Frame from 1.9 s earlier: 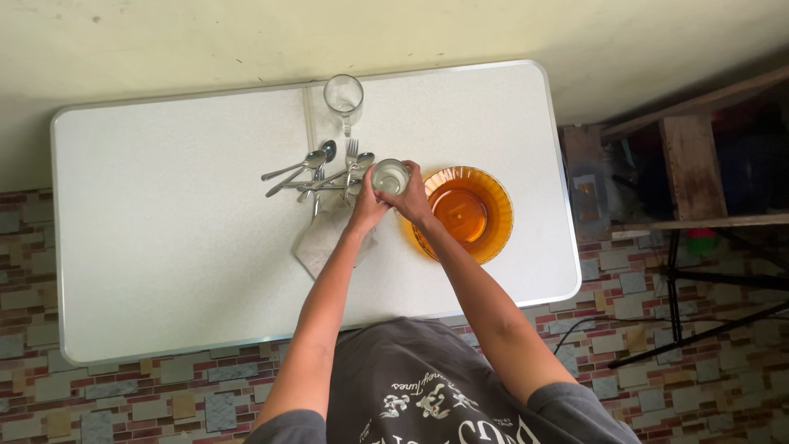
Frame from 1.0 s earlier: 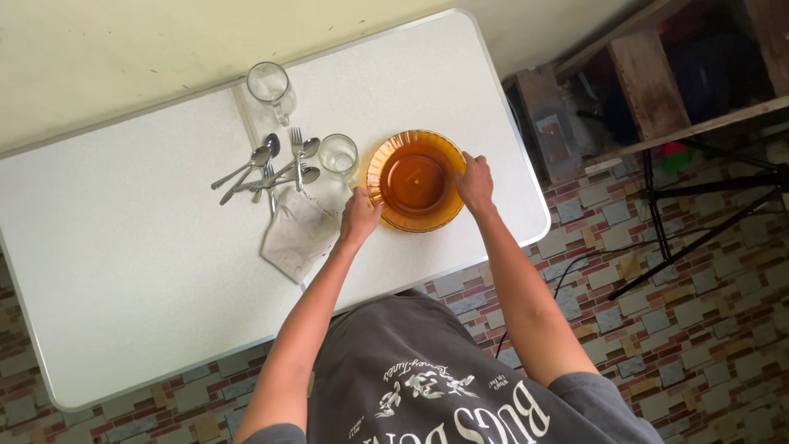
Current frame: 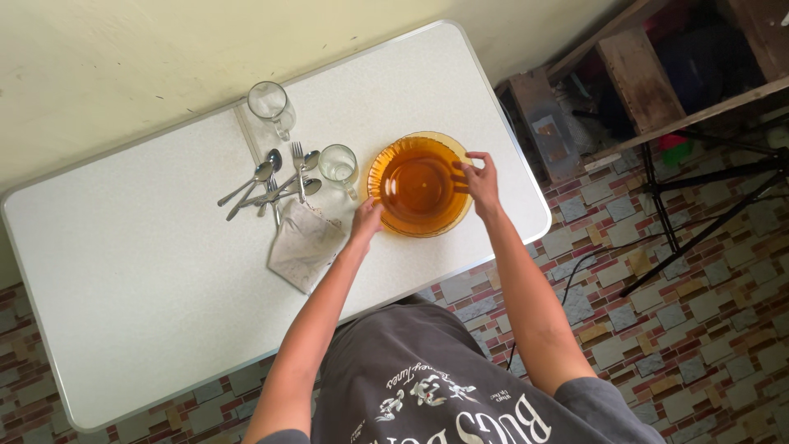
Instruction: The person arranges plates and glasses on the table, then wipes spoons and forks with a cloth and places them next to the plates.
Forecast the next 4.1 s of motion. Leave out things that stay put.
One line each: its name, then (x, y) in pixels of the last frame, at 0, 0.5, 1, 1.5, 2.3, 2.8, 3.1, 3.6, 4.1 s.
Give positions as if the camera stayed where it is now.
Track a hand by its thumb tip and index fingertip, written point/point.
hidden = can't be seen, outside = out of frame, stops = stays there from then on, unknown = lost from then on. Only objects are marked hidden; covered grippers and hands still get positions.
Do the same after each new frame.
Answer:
amber glass plate: (422, 184) (422, 202) (274, 259) (204, 302) (174, 308) (182, 306) (182, 305) (191, 301) (194, 301)
light grey cloth: (304, 247) (304, 247) (304, 247) (304, 247) (304, 247) (304, 247) (304, 247) (270, 258) (311, 238)
left hand: (380, 209)/(372, 198) (386, 175)/(369, 135) (211, 262)/(222, 249) (169, 322)/(182, 316) (140, 323)/(139, 310) (151, 315)/(146, 306) (151, 317)/(149, 307) (142, 315)/(148, 309) (138, 323)/(143, 311)
right hand: (466, 164)/(468, 155) (446, 143)/(439, 131) (302, 192)/(307, 153) (242, 277)/(241, 264) (208, 285)/(208, 268) (214, 283)/(218, 265) (215, 283)/(219, 265) (248, 265)/(251, 251) (269, 263)/(273, 252)

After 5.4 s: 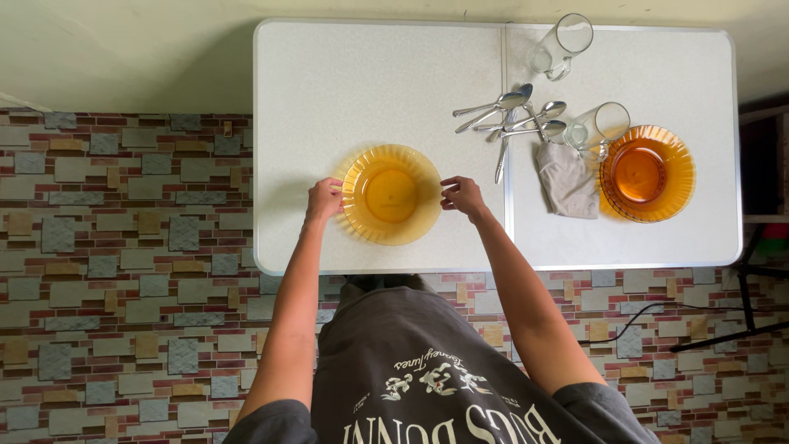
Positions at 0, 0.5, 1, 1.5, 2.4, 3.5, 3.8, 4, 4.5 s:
amber glass plate: (645, 173) (645, 173) (645, 173) (645, 173) (645, 173) (645, 173) (645, 173) (645, 173) (582, 193)
left hand: (340, 194)/(343, 184) (338, 195)/(339, 184) (334, 193)/(334, 187) (332, 194)/(333, 188) (331, 192)/(333, 182) (341, 168)/(344, 164) (465, 164)/(471, 160) (542, 190)/(546, 186) (618, 194)/(627, 178)
right hand: (445, 192)/(443, 184) (442, 190)/(440, 183) (437, 188)/(436, 181) (439, 190)/(437, 183) (436, 196)/(433, 187) (457, 194)/(455, 189) (562, 175)/(556, 168) (618, 185)/(611, 181) (680, 203)/(695, 192)

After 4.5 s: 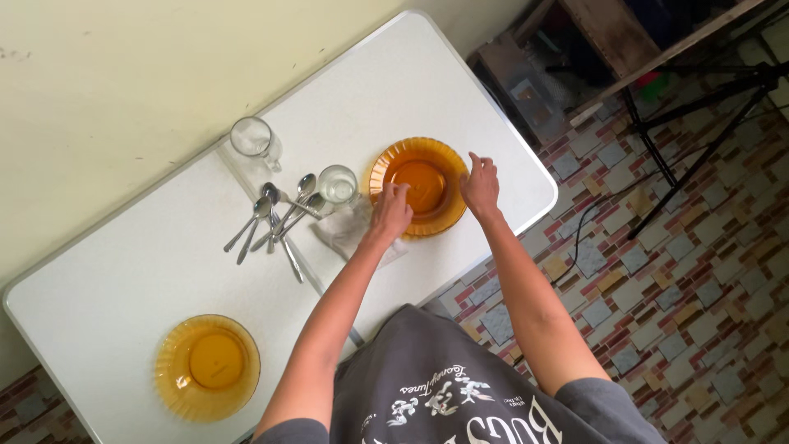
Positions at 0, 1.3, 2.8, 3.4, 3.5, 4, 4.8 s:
amber glass plate: (418, 186) (454, 187) (162, 260) (178, 255) (179, 254) (179, 252) (170, 256)
left hand: (406, 207)/(406, 187) (424, 166)/(422, 149) (101, 317)/(89, 304) (122, 293)/(113, 282) (123, 292)/(115, 279) (126, 290)/(116, 277) (126, 301)/(116, 290)
right hand: (464, 178)/(470, 160) (459, 135)/(456, 129) (170, 238)/(170, 229) (187, 240)/(189, 230) (192, 239)/(194, 229) (195, 234)/(197, 224) (197, 244)/(202, 235)

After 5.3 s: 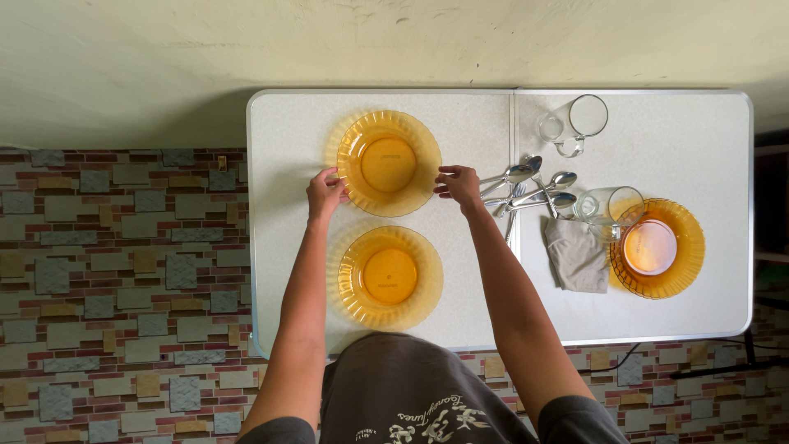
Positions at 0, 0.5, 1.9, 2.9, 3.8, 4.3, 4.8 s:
clear glass mug: (574, 121) (574, 121) (574, 121) (584, 120) (545, 205) (378, 261) (318, 267)
left hand: (343, 180)/(338, 169) (342, 201)/(343, 201) (455, 205)/(450, 204) (580, 147)/(568, 145) (507, 232)/(504, 225) (376, 280)/(353, 238) (320, 287)/(298, 253)
right hand: (441, 175)/(441, 170) (443, 203)/(443, 203) (507, 209)/(503, 204) (611, 191)/(615, 175) (540, 234)/(554, 179) (392, 286)/(380, 230) (330, 289)/(324, 238)

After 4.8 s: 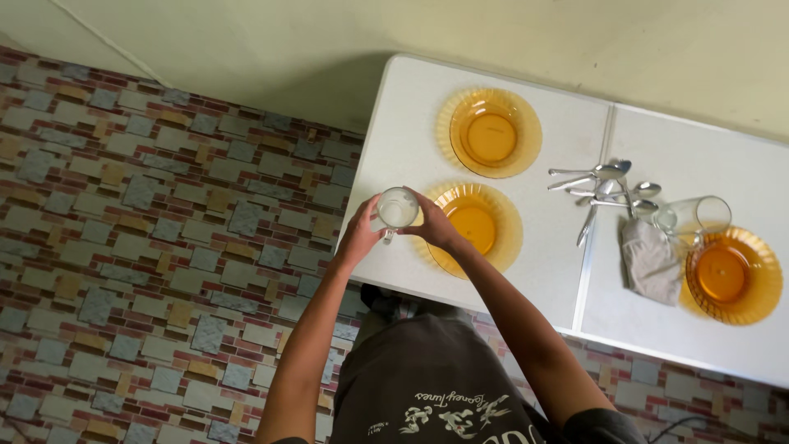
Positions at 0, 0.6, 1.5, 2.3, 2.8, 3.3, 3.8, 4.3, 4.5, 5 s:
clear glass mug: (397, 208) (379, 215) stops
left hand: (390, 231)/(380, 194) (373, 237)/(364, 200) (366, 226)/(362, 212) (363, 220)/(364, 209) (361, 220)/(364, 207) (361, 220)/(364, 208) (323, 199)/(340, 192) (347, 201)/(365, 201) (346, 202)/(365, 202) (328, 197)/(349, 195)
right hand: (399, 235)/(406, 188) (385, 240)/(394, 196) (392, 241)/(399, 216) (392, 238)/(403, 214) (389, 235)/(402, 213) (389, 235)/(402, 213) (416, 226)/(422, 200) (390, 236)/(401, 209) (394, 237)/(401, 207) (426, 221)/(425, 192)

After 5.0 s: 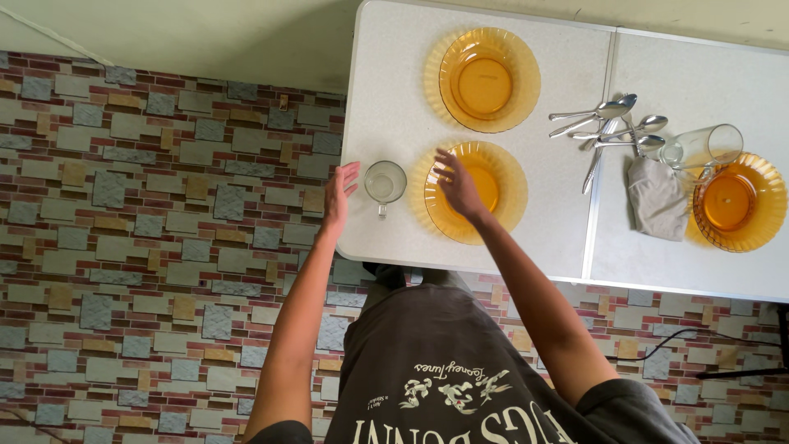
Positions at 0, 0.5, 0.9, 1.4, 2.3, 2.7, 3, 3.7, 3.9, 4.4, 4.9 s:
light grey cloth: (658, 199) (658, 199) (658, 199) (658, 199) (646, 221) (617, 225) (569, 229) (583, 233) (575, 230) (582, 230) (583, 231)
left hand: (336, 168)/(356, 163) (427, 134)/(438, 122) (588, 224)/(600, 220) (601, 216)/(602, 208) (657, 195)/(666, 183) (629, 199)/(613, 188) (574, 197)/(571, 179) (573, 235)/(576, 197) (548, 222)/(551, 195) (583, 219)/(586, 183) (561, 232)/(576, 224)
right hand: (442, 182)/(438, 152) (452, 208)/(451, 182) (565, 234)/(578, 211) (643, 252)/(653, 232) (689, 200)/(666, 198) (649, 216)/(628, 204) (597, 218)/(597, 199) (588, 200)/(578, 192) (592, 195)/(580, 192) (594, 190)/(587, 185) (607, 214)/(589, 216)

